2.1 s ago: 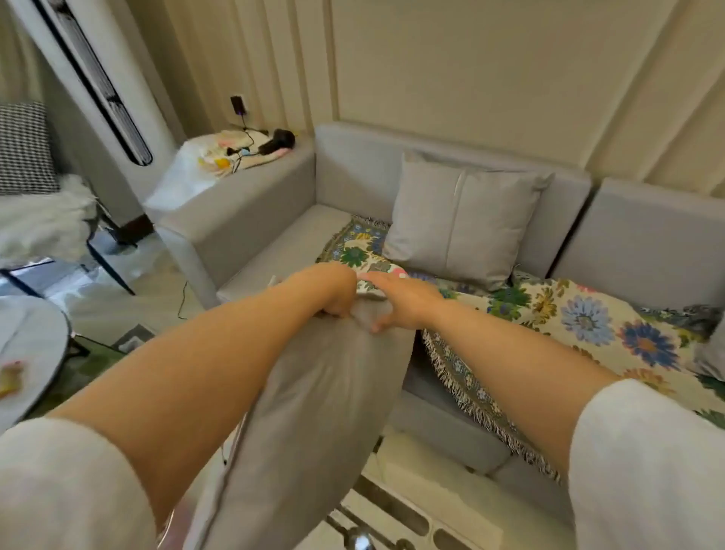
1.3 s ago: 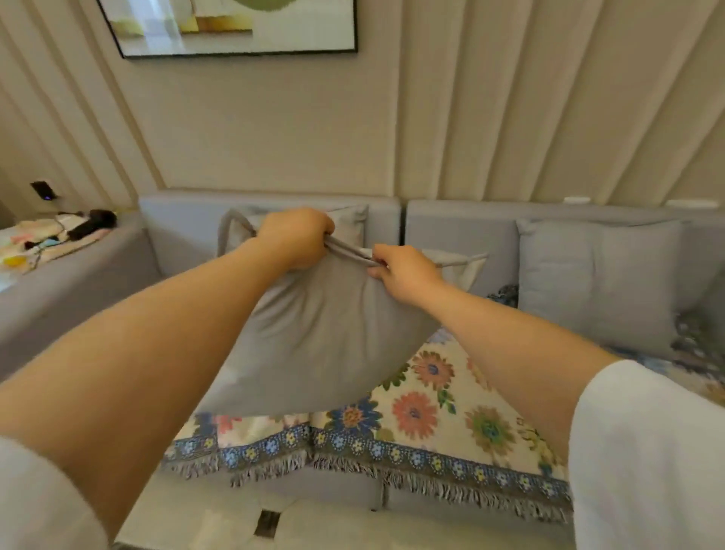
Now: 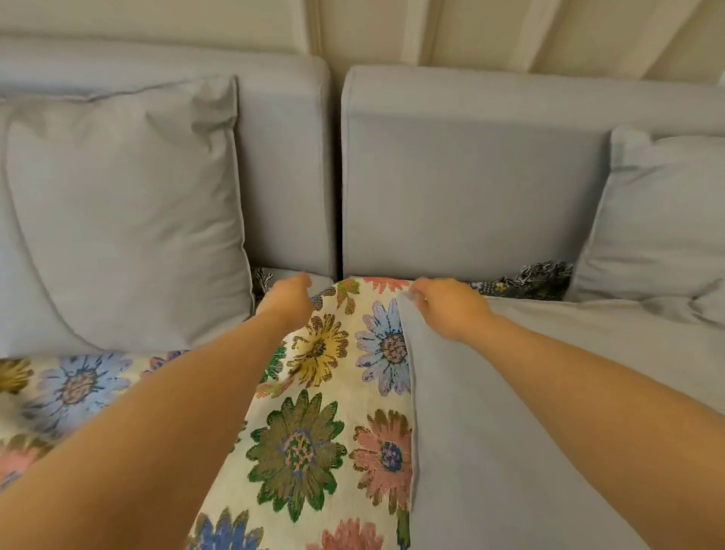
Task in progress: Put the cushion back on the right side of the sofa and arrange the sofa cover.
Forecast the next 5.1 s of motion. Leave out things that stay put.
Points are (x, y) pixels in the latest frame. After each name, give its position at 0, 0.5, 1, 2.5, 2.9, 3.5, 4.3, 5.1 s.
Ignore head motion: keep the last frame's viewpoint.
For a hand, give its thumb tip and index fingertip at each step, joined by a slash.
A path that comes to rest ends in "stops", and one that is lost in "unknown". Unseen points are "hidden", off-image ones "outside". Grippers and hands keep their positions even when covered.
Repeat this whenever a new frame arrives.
floral fringed sofa cover: (317, 442) (321, 426) (317, 425) (323, 423) (320, 439) (321, 441) (319, 436) (338, 425)
left hand: (294, 296)/(303, 280) (300, 324)/(299, 309) (276, 280)/(277, 276) (307, 294)/(312, 259) (297, 329)/(307, 300) (295, 337)/(300, 312) (321, 317)/(320, 285) (369, 299)/(368, 275)
right hand: (419, 294)/(413, 287) (373, 301)/(370, 288) (381, 302)/(383, 300) (413, 288)/(397, 258) (348, 316)/(348, 309) (368, 333)/(353, 325) (388, 306)/(385, 283) (407, 289)/(402, 271)

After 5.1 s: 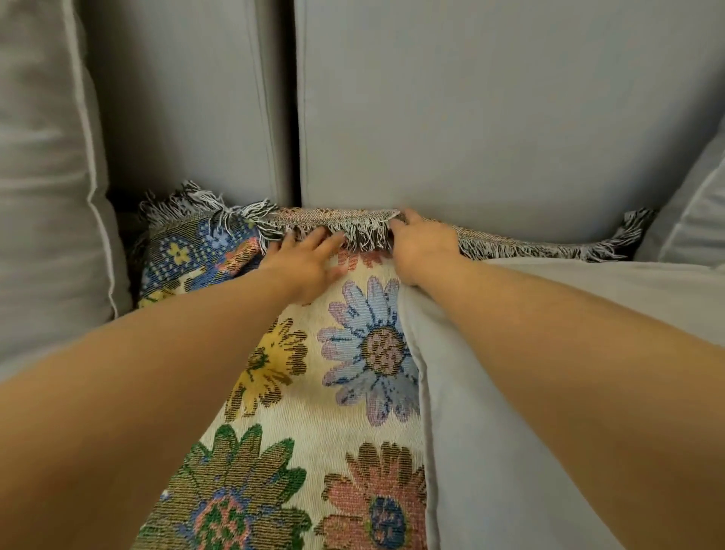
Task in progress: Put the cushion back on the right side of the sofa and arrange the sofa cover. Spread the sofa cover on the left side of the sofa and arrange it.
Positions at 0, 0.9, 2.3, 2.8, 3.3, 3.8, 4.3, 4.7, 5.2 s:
gray square cushion: (561, 431) (561, 431) (477, 213) stops
floral fringed sofa cover: (300, 442) (273, 433) outside outside outside (311, 530) (193, 478) stops
left hand: (344, 262)/(341, 226) (404, 221)/(397, 257) unknown
right hand: (403, 247)/(394, 220) (551, 221)/(563, 241) outside outside outside outside unknown

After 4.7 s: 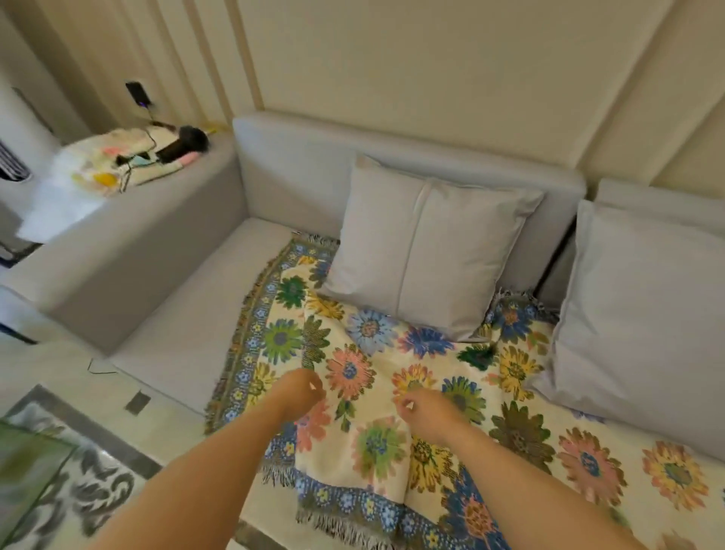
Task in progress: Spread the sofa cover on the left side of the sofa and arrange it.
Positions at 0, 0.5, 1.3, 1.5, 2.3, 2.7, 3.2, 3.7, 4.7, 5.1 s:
gray square cushion with a seam: (425, 249) (425, 249) (425, 249) (420, 243) (436, 232) (574, 327) outside (676, 389) stops
floral fringed sofa cover: (498, 425) (498, 425) (498, 425) (498, 425) (498, 425) (498, 425) (498, 425) (498, 425) (498, 425) (303, 324)
left hand: (321, 389)/(318, 387) (282, 295)/(281, 301) (313, 209)/(317, 213) (327, 218)/(330, 223) (386, 191)/(391, 144) (496, 248)/(507, 215) (571, 356)/(564, 340) (392, 314)/(388, 305) (199, 312)/(207, 312) (197, 324)/(207, 323)
right hand: (399, 405)/(398, 411) (390, 299)/(382, 305) (410, 193)/(427, 181) (418, 188)/(443, 170) (448, 208)/(458, 201) (604, 280)/(607, 257) outside (495, 306)/(487, 306) (246, 301)/(257, 305) (242, 322)/(255, 312)

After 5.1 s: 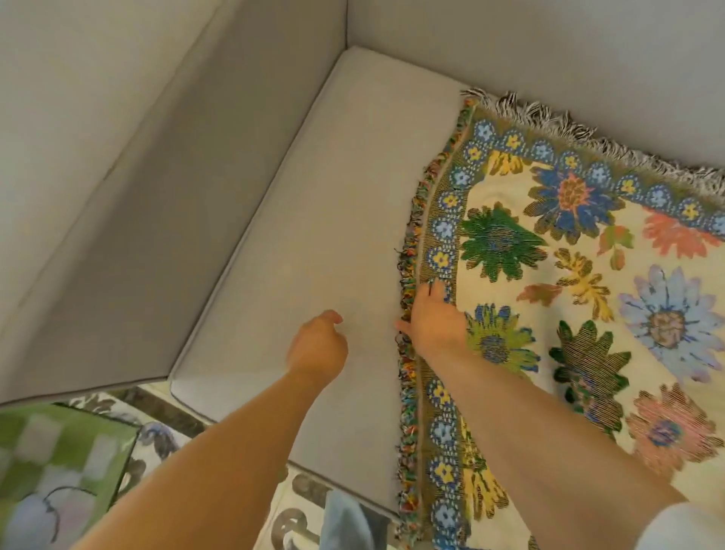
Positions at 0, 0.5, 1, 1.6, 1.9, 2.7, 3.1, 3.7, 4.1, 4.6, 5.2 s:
floral fringed sofa cover: (589, 352) outside outside (703, 386) (689, 373) (598, 359) (588, 352) (542, 299) (508, 277) (522, 280) (623, 330)
left hand: (331, 331)/(338, 316) (532, 325)/(526, 309) outside/(687, 301) (363, 170)/(350, 148) (501, 190)/(499, 146) (584, 219)/(575, 177) (542, 156)/(527, 122) (416, 158)/(391, 119) (384, 116)/(388, 102) (378, 147)/(365, 100) (390, 361)/(384, 348)
right hand: (408, 314)/(426, 287) outside outside (622, 280)/(612, 271) (677, 292)/(667, 282) (693, 245)/(703, 226) (706, 213)/(700, 192) (498, 158)/(523, 110) (488, 125)/(482, 118) (472, 136)/(473, 91) (455, 312)/(458, 278)

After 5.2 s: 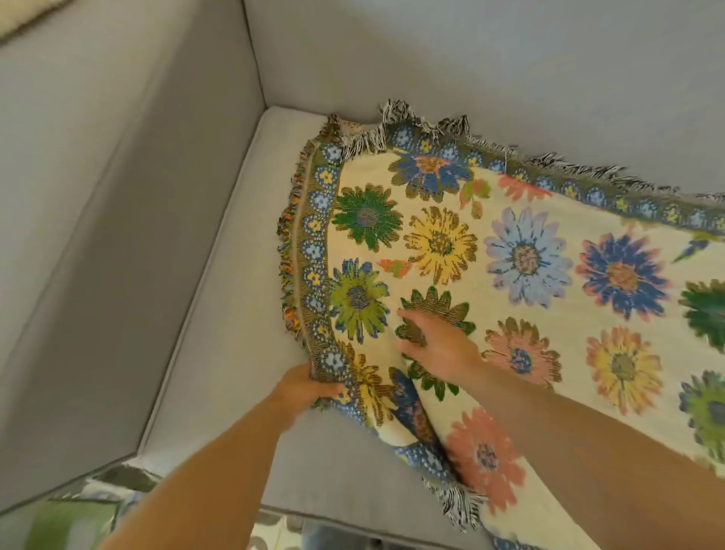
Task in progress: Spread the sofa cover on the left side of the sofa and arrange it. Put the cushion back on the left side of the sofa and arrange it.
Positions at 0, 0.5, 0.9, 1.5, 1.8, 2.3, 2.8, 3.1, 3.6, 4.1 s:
floral fringed sofa cover: (544, 323) (532, 391) (537, 407) (555, 365) (523, 323) (496, 307) (617, 377) stops
left hand: (346, 394)/(341, 381) (216, 387)/(220, 365) (225, 415)/(212, 381) (292, 259)/(295, 234) (341, 194)/(348, 180) (321, 161)/(313, 130) (510, 228)/(494, 239) outside outside outside
right hand: (394, 341)/(395, 307) (354, 421)/(356, 431) (375, 461)/(372, 479) (420, 297)/(412, 301) (416, 244)/(417, 236) (413, 241)/(411, 236) (665, 268)/(640, 276) outside unknown

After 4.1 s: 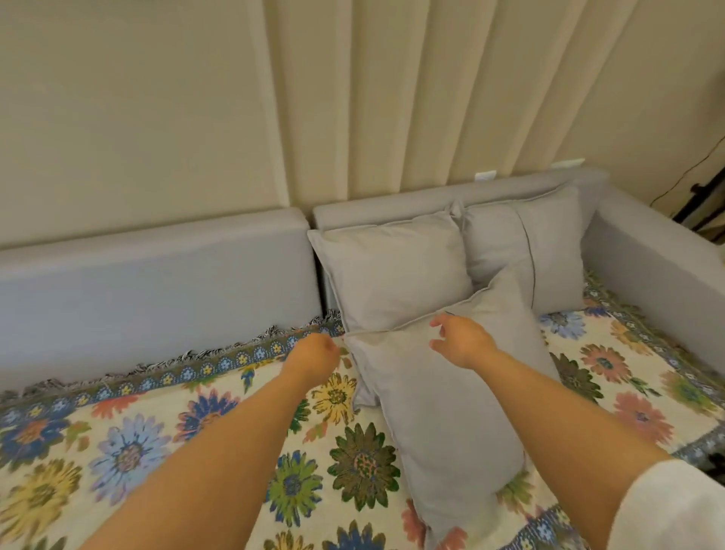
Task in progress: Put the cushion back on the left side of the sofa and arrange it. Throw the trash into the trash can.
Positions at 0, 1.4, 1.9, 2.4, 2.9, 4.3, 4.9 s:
gray square cushion with a seam: (459, 403) (331, 373) (197, 371) (227, 509) (251, 488) (235, 317) (235, 317)
left hand: (332, 348)/(336, 359) (228, 290)/(212, 299) (82, 374)/(71, 383) (129, 449)/(134, 449) (173, 437)/(155, 422) (188, 337)/(184, 330) outside
right hand: (430, 340)/(433, 322) (303, 303)/(313, 298) (193, 354)/(191, 347) (245, 378)/(250, 382) (214, 411)/(223, 391) (249, 297)/(248, 300) outside

